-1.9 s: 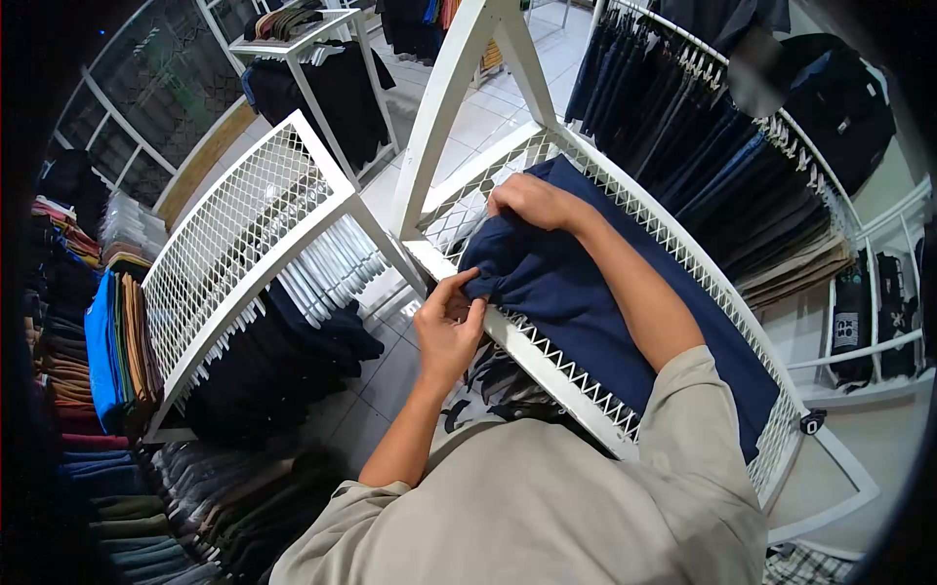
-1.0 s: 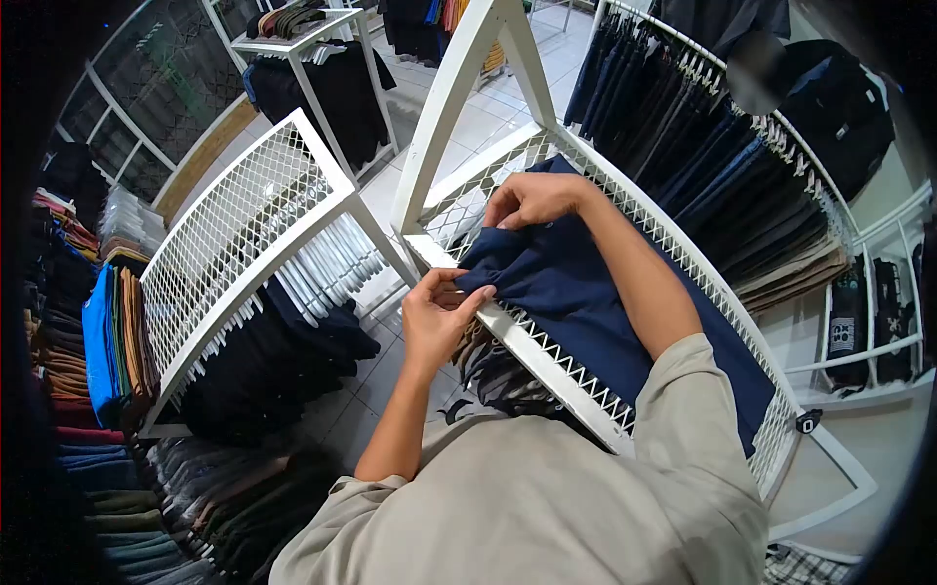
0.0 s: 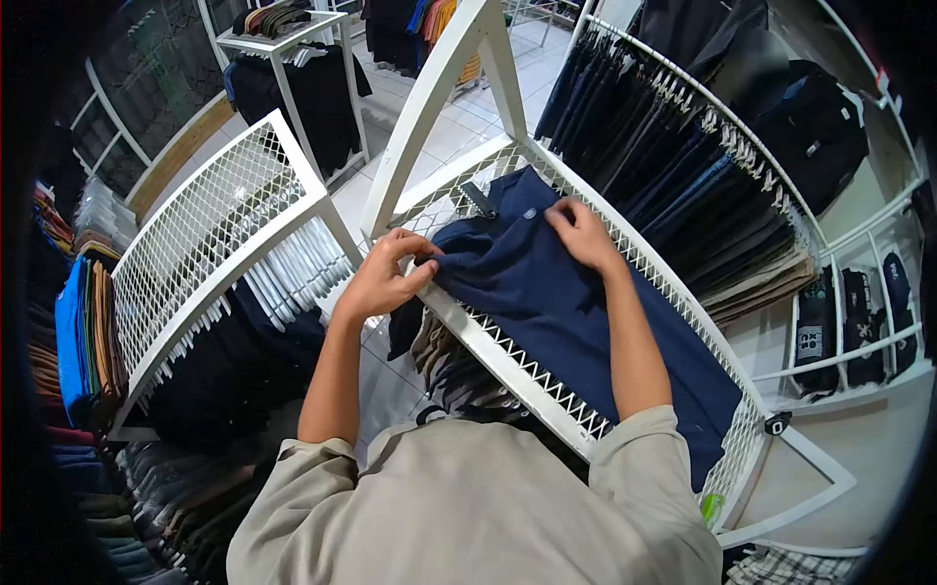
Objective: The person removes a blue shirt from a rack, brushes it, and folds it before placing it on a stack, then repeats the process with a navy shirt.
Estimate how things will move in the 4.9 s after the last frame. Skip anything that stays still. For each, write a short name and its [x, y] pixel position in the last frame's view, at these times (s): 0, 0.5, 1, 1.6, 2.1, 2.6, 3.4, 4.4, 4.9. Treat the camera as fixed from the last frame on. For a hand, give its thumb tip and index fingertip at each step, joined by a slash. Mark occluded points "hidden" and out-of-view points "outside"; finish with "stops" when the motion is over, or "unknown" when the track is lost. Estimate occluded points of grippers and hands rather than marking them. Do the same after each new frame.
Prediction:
navy T-shirt with green logo: [578, 307] [583, 303] [615, 310] [605, 327] [605, 327] [594, 330] [563, 288] [547, 281] [658, 184]
left hand: [435, 271]/[435, 258] [450, 241]/[431, 242] [464, 258]/[456, 240] [494, 409]/[501, 391] [596, 487]/[607, 476] [691, 496]/[700, 484] [530, 291]/[526, 300] [440, 247]/[419, 240] [550, 313]/[586, 288]
right hand: [545, 216]/[550, 213] [567, 245]/[601, 238] [506, 308]/[524, 276] [611, 465]/[637, 456] [683, 470]/[691, 465] [732, 399]/[737, 393] [663, 225]/[662, 215] [546, 168]/[558, 161] [766, 287]/[776, 263]

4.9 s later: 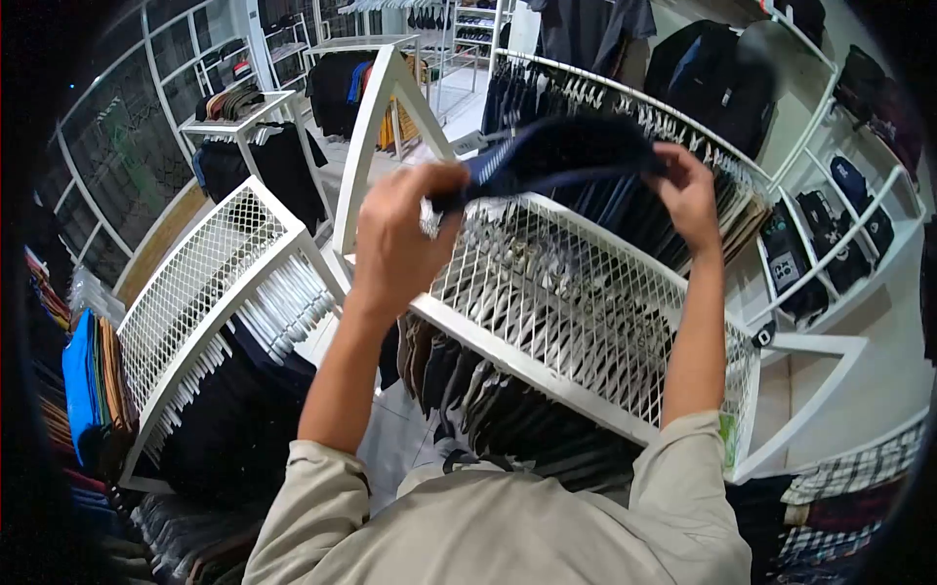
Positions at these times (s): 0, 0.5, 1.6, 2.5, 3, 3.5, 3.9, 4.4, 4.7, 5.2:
navy T-shirt with green logo: [564, 158] [521, 291] [524, 328] [569, 368] [592, 405] [555, 427] [327, 443] [94, 392] [83, 370] [85, 380]
left hand: [449, 209]/[456, 174] [456, 374]/[449, 363] [444, 370]/[462, 369] [563, 465]/[559, 454] [525, 424]/[527, 406] [503, 454]/[500, 416] [256, 472]/[261, 432] unknown
right hand: [648, 177]/[645, 154] [629, 372]/[628, 362] [577, 425]/[590, 398] [605, 445]/[595, 438] [653, 454]/[645, 442] [616, 462]/[615, 432] [356, 474]/[360, 430] [68, 357]/[74, 353] [72, 345]/[79, 350] [85, 389]/[96, 358]

